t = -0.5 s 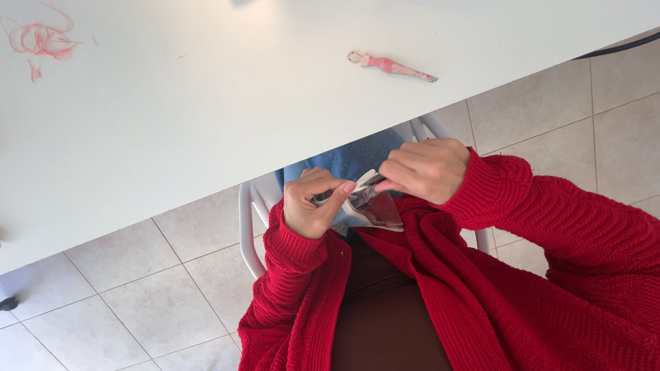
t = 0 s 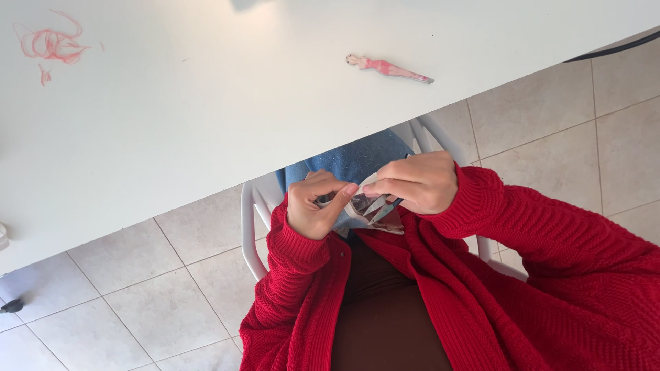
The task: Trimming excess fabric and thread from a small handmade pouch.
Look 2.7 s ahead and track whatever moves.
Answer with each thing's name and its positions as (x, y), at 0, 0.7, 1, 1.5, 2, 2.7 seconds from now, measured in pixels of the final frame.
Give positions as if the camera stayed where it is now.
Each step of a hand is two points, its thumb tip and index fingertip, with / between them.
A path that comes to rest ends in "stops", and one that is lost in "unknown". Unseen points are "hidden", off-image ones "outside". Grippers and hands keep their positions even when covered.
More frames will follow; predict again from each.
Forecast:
clear and denim pouch with white trim: (367, 209) (364, 216) (366, 215) (372, 215) (346, 240) (335, 195)
small dark thread snips: (388, 206) (432, 199) (438, 200) (442, 197) (389, 318) (424, 138)
left hand: (354, 185)/(355, 194) (286, 220)/(295, 182) (325, 211)/(320, 199) (319, 208)/(319, 204) (302, 220)/(295, 220) (289, 196)/(279, 186)
right hand: (369, 191)/(373, 191) (392, 216)/(394, 209) (395, 213)/(396, 208) (402, 205)/(404, 202) (357, 339)/(349, 295) (389, 158)/(389, 141)

